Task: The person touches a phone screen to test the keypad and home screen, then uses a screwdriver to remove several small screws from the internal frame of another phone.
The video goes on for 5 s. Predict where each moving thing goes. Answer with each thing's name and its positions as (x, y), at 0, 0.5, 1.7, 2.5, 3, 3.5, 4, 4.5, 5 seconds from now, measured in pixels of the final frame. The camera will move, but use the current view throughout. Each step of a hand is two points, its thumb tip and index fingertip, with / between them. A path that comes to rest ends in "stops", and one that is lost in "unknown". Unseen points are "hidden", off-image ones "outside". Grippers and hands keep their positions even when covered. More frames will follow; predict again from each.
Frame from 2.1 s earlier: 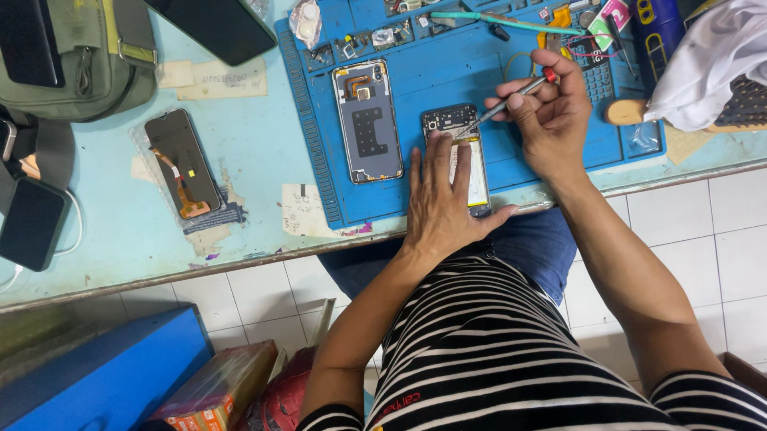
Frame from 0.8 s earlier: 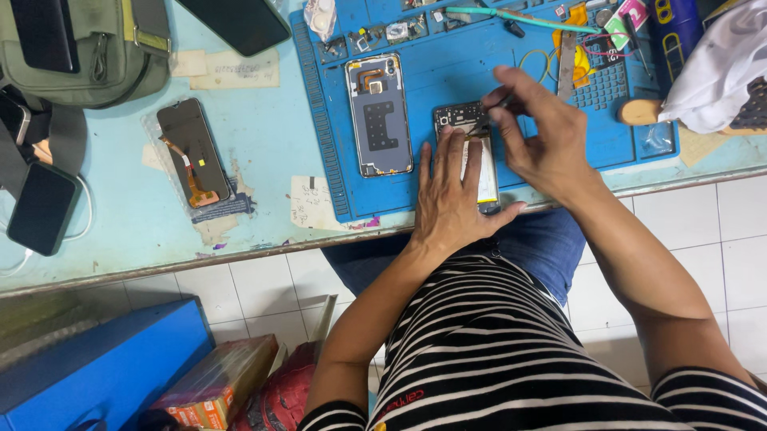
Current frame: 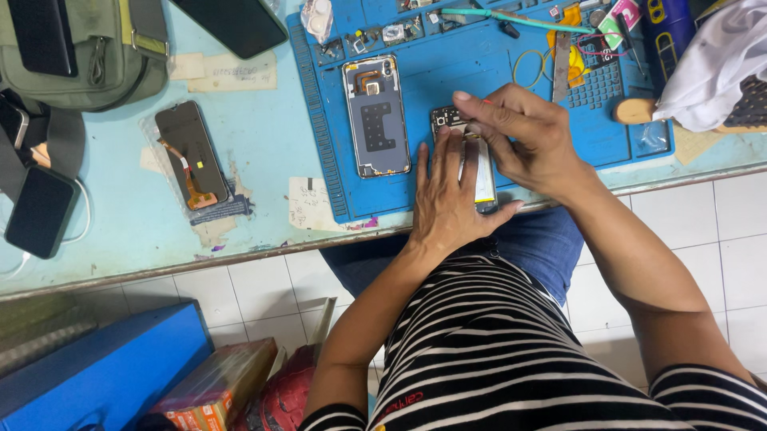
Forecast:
red-capped precision screwdriver: (467, 121) (461, 126) (473, 115) (475, 116) (475, 115) (504, 91) (498, 81) (491, 79) (485, 84)
right hand: (476, 126)/(459, 97) (456, 136)/(453, 103) (467, 129)/(458, 88) (467, 124)/(461, 88) (478, 114)/(474, 76) (500, 94)/(523, 48) (498, 81)/(518, 37) (487, 90)/(481, 46) (472, 90)/(472, 50)

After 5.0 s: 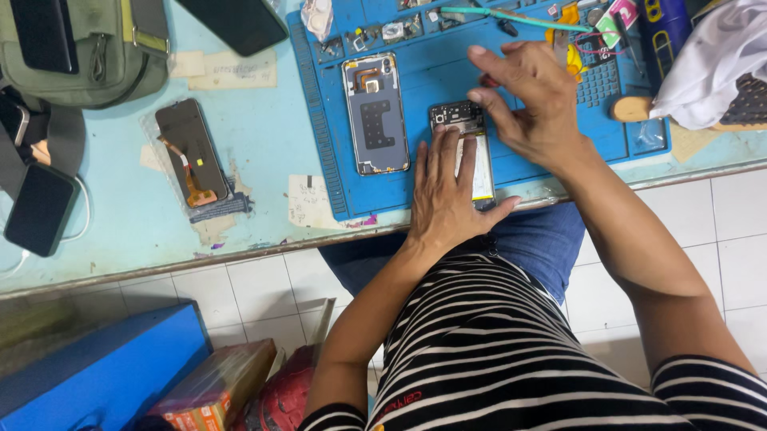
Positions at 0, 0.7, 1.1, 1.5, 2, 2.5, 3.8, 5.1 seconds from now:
red-capped precision screwdriver: (485, 84) (425, 59) (449, 58) (507, 97) (509, 96) (511, 97) (460, 125) (534, 92)
right hand: (472, 90)/(473, 50) (426, 50)/(425, 13) (453, 49)/(461, 13) (520, 87)/(539, 44) (521, 87)/(540, 46) (522, 88)/(542, 47) (466, 127)/(457, 103) (524, 82)/(565, 21)

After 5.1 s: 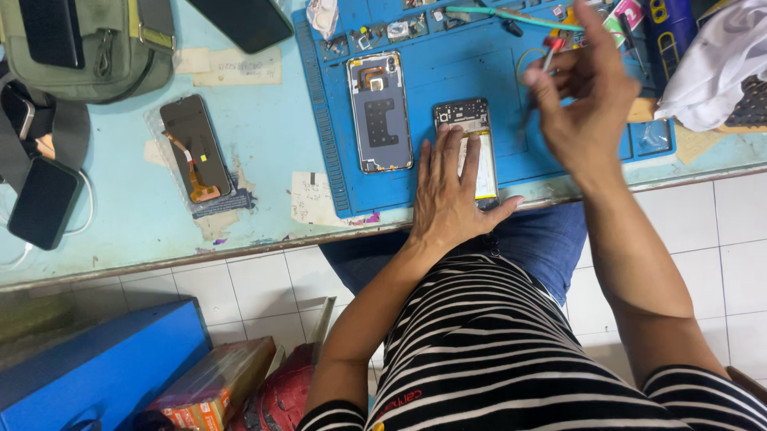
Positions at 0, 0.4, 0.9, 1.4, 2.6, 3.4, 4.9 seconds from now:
smartphone body with white battery: (466, 153) (464, 153) (466, 159) (342, 161) (419, 148) (463, 148) (460, 165)
light blue phone back cover: (380, 111) (380, 111) (380, 111) (387, 110) (468, 113) (436, 157) (443, 197)
left hand: (518, 201)/(472, 137) (494, 195)/(474, 128) (472, 215)/(408, 144) (338, 147)/(355, 134) (385, 139)/(427, 120) (471, 185)/(439, 113) (486, 237)/(423, 141)
right hand: (526, 80)/(568, 18) (535, 126)/(527, 128) (470, 177)/(453, 158) (412, 123)/(427, 116) (470, 146)/(485, 101) (467, 174)/(483, 121) (477, 182)/(481, 158)

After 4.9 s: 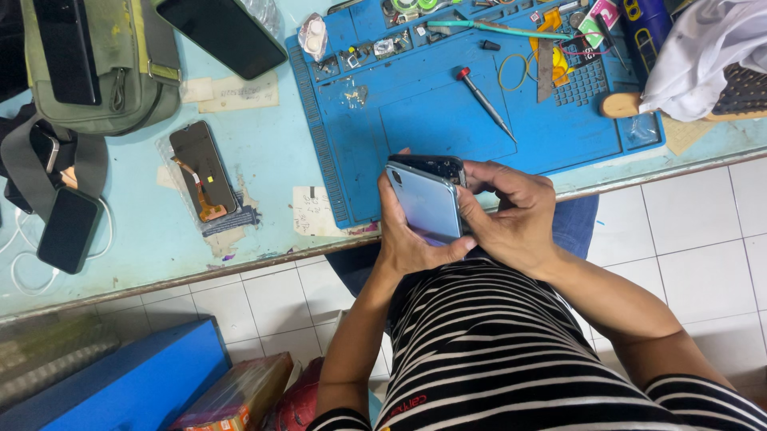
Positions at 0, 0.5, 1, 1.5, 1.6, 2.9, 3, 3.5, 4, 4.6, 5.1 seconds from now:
smartphone body with white battery: (441, 174) (437, 207) (445, 220) (448, 227) (448, 228) (462, 175) (463, 175) (440, 179) (454, 189) (454, 202) (446, 170)
light blue phone back cover: (425, 205) (422, 228) (433, 236) (440, 248) (443, 249) (433, 193) (432, 193) (438, 179) (453, 189) (452, 202) (448, 170)
left hand: (470, 242)/(405, 152) (473, 260)/(406, 180) (481, 265)/(417, 189) (487, 273)/(436, 202) (487, 270)/(419, 207) (469, 226)/(429, 144) (468, 226)/(428, 144) (462, 203)/(426, 146) (434, 178)/(443, 172) (428, 185)/(436, 176) (444, 193)/(421, 137)
right hand: (457, 189)/(459, 166) (456, 215)/(457, 193) (469, 222)/(469, 202) (474, 223)/(473, 201) (475, 224)/(473, 203) (470, 156)/(464, 138) (471, 157)/(465, 137) (470, 151)/(459, 136) (477, 150)/(475, 157) (477, 169)/(478, 161) (445, 217)/(453, 151)

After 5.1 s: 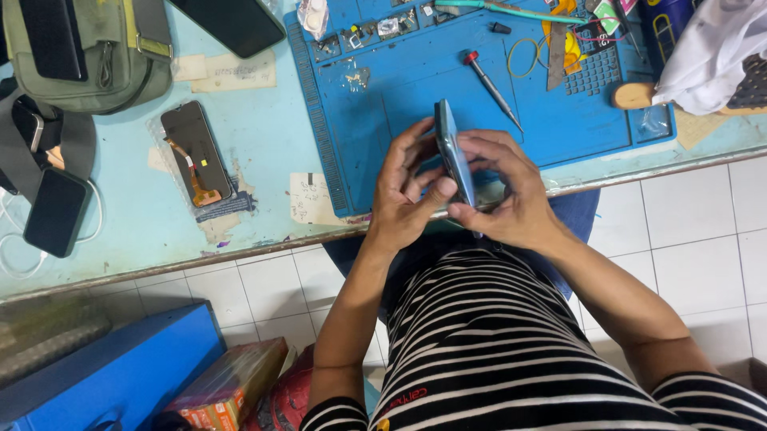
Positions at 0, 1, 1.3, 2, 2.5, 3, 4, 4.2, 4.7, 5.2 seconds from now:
smartphone body with white battery: (453, 162) (473, 142) (475, 145) (453, 157) (461, 154) (444, 161) (460, 168) (463, 168) (487, 162) (475, 167)
light blue phone back cover: (459, 162) (474, 135) (475, 143) (453, 156) (461, 152) (444, 158) (460, 161) (463, 161) (487, 159) (475, 162)
left hand: (451, 185)/(428, 126) (468, 162)/(433, 125) (450, 154)/(444, 129) (440, 160)/(433, 144) (442, 158)/(437, 139) (431, 167)/(423, 153) (430, 179)/(424, 167) (428, 179)/(423, 168) (478, 173)/(471, 152) (452, 172)/(446, 153)
right hand: (450, 210)/(462, 141) (472, 153)/(477, 121) (481, 157)/(495, 126) (459, 171)/(465, 150) (462, 167)/(468, 147) (450, 176)/(452, 153) (485, 184)/(494, 163) (493, 182)/(505, 166) (507, 181)/(515, 159) (499, 172)/(509, 152)

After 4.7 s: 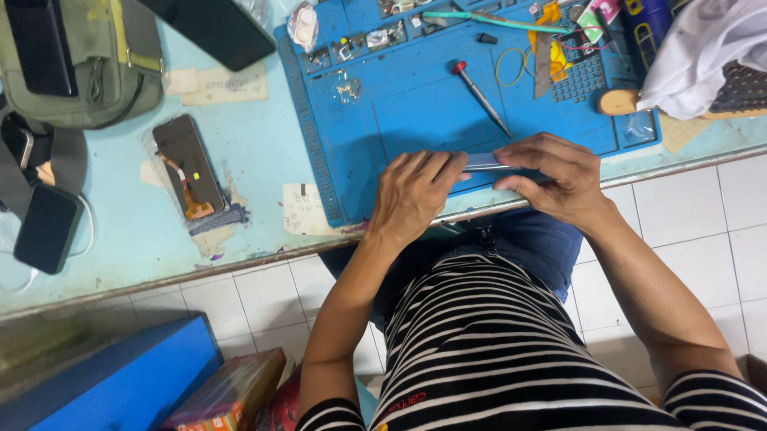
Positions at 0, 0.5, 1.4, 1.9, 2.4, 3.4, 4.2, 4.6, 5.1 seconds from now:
smartphone body with white battery: (477, 164) (465, 169) (445, 169) (468, 176) (471, 183) (415, 159) (446, 191) (426, 153) (427, 159)
light blue phone back cover: (477, 160) (465, 164) (444, 167) (468, 172) (471, 176) hidden (445, 180) hidden hidden
left hand: (469, 175)/(462, 154) (443, 174)/(436, 156) (439, 174)/(430, 160) (429, 181)/(427, 175) (452, 189)/(447, 173) (364, 141)/(441, 143) (411, 201)/(469, 173) (380, 129)/(449, 131) (380, 133)/(449, 135)
right hand: (498, 181)/(505, 160) (489, 173)/(498, 153) (453, 177)/(459, 164) (495, 188)/(502, 168) (478, 192)/(495, 166) (451, 186)/(461, 192) (459, 180)/(468, 160) (437, 237)/(462, 113) (438, 237)/(465, 116)

